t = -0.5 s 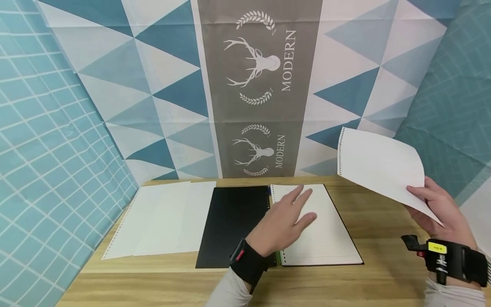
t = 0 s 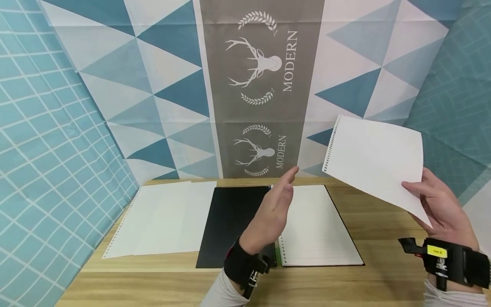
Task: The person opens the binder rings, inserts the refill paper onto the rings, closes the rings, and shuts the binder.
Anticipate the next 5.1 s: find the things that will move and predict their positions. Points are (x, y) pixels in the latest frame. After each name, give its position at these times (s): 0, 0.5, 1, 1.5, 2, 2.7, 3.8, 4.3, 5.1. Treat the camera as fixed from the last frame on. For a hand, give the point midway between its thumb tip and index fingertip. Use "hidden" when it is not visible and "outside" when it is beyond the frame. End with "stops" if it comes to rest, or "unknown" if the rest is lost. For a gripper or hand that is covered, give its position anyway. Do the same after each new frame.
white punched refill sheet: hidden (359, 162) (344, 165) (338, 167) (332, 169) (325, 173) (322, 177) (320, 184) (317, 192)
left hand: (292, 177) (275, 169) (280, 170) (282, 170) (277, 169) (277, 169) (277, 169) (268, 169) (279, 186)

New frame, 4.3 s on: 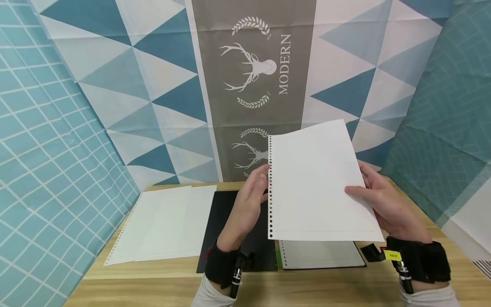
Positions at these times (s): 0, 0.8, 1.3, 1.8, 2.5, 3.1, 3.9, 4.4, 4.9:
white punched refill sheet: (316, 185) (313, 193) (314, 196) (309, 198) (314, 211) (313, 212) (309, 211) stops
left hand: (263, 171) (276, 188) (274, 204) (273, 207) (278, 217) (280, 217) (279, 217) (280, 220) (279, 221)
right hand: (345, 173) (340, 175) (336, 178) (338, 180) (331, 187) (329, 186) (326, 184) stops

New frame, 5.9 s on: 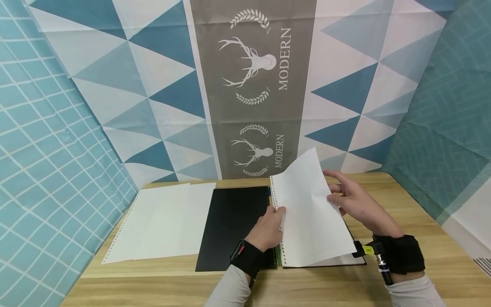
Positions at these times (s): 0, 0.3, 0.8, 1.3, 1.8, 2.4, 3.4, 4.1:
left hand: (279, 221) (279, 222) (279, 224) (278, 226) (278, 225) (278, 226) (280, 226) (283, 230)

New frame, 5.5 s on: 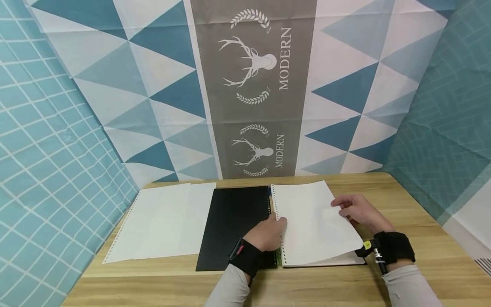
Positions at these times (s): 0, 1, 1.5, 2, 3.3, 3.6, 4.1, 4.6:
left hand: (280, 233) (283, 247) (281, 251) (285, 249) (291, 245) (291, 244) (292, 244) (288, 239)
right hand: (333, 211) (341, 206) (321, 223) (319, 224) (288, 243) stops

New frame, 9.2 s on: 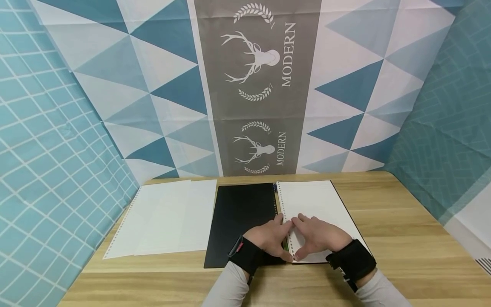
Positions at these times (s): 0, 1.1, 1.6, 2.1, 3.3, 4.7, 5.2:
white punched refill sheet: (193, 215) (193, 215) (193, 215) (193, 215) (190, 215) (196, 221) (201, 221)
white punched refill sheet: (153, 217) (153, 217) (153, 217) (153, 217) (153, 217) (162, 221) (167, 220)
left hand: (292, 243) (293, 244) (243, 216) (183, 231) (183, 230) (175, 230) (174, 229)
right hand: (290, 242) (289, 243) (261, 219) (206, 224) (197, 225) (202, 223) (206, 224)

